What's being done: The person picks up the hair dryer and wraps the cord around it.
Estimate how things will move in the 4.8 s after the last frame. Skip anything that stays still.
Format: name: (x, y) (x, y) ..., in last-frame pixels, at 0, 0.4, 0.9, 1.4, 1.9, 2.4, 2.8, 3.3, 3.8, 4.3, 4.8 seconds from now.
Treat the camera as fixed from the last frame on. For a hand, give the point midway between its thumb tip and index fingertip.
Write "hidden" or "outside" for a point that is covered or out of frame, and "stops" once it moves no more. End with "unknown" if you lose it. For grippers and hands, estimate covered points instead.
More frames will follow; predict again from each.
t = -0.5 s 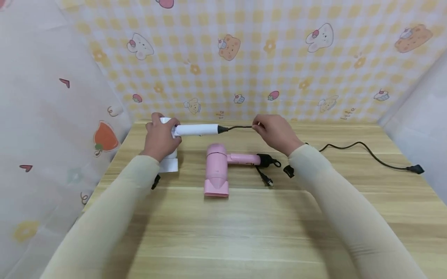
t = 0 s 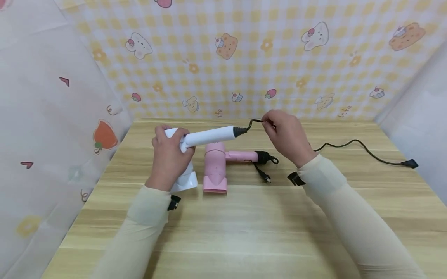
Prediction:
white hair dryer with black cord: (191, 140) (204, 149) (206, 150) (205, 150) (206, 152) (209, 153) (211, 154) (211, 155) (209, 153) stops
left hand: (186, 141) (200, 151) (203, 152) (201, 152) (201, 154) (204, 155) (207, 156) (208, 156) (205, 155) stops
right hand: (260, 122) (260, 136) (249, 147) (248, 156) (253, 156) (258, 141) (257, 139) (255, 148) (253, 161) (250, 175) (257, 172)

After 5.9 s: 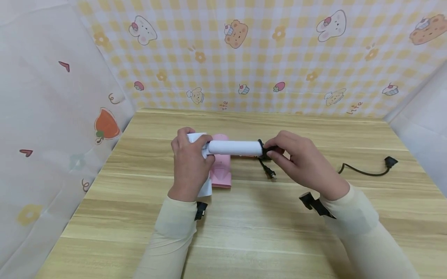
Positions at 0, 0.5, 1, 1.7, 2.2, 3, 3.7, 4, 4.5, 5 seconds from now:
right hand: (265, 153) (264, 140) (261, 139) (261, 157) (261, 173) (266, 173) (268, 152) (264, 143) (263, 141) (259, 150)

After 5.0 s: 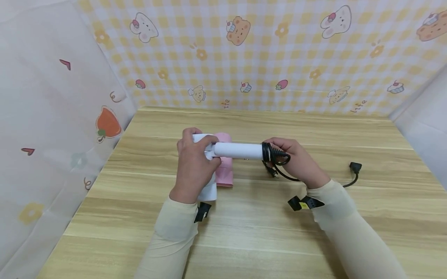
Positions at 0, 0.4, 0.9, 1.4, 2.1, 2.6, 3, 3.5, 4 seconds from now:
right hand: (261, 150) (261, 163) (266, 180) (262, 176) (269, 161) (269, 141) (267, 134) (264, 143) (263, 161)

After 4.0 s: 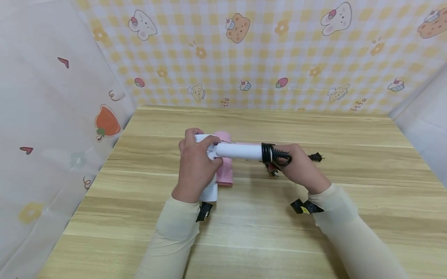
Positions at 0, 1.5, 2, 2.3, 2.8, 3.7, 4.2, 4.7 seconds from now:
right hand: (263, 160) (262, 173) (265, 168) (264, 162) (265, 152) (267, 137) (262, 147) (262, 161)

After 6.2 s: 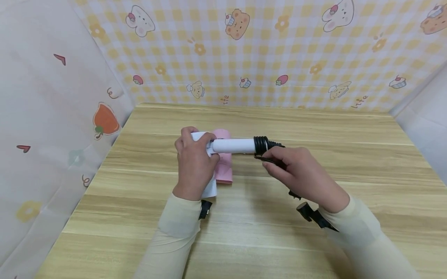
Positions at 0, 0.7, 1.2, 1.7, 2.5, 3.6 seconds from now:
white hair dryer with black cord: (218, 146) (220, 147) (220, 148) (223, 149) (222, 147) (255, 156)
left hand: (214, 148) (215, 148) (217, 149) (221, 151) (219, 150) (249, 157)
right hand: (262, 167) (269, 141) (271, 139) (266, 147) (259, 161) (285, 178)

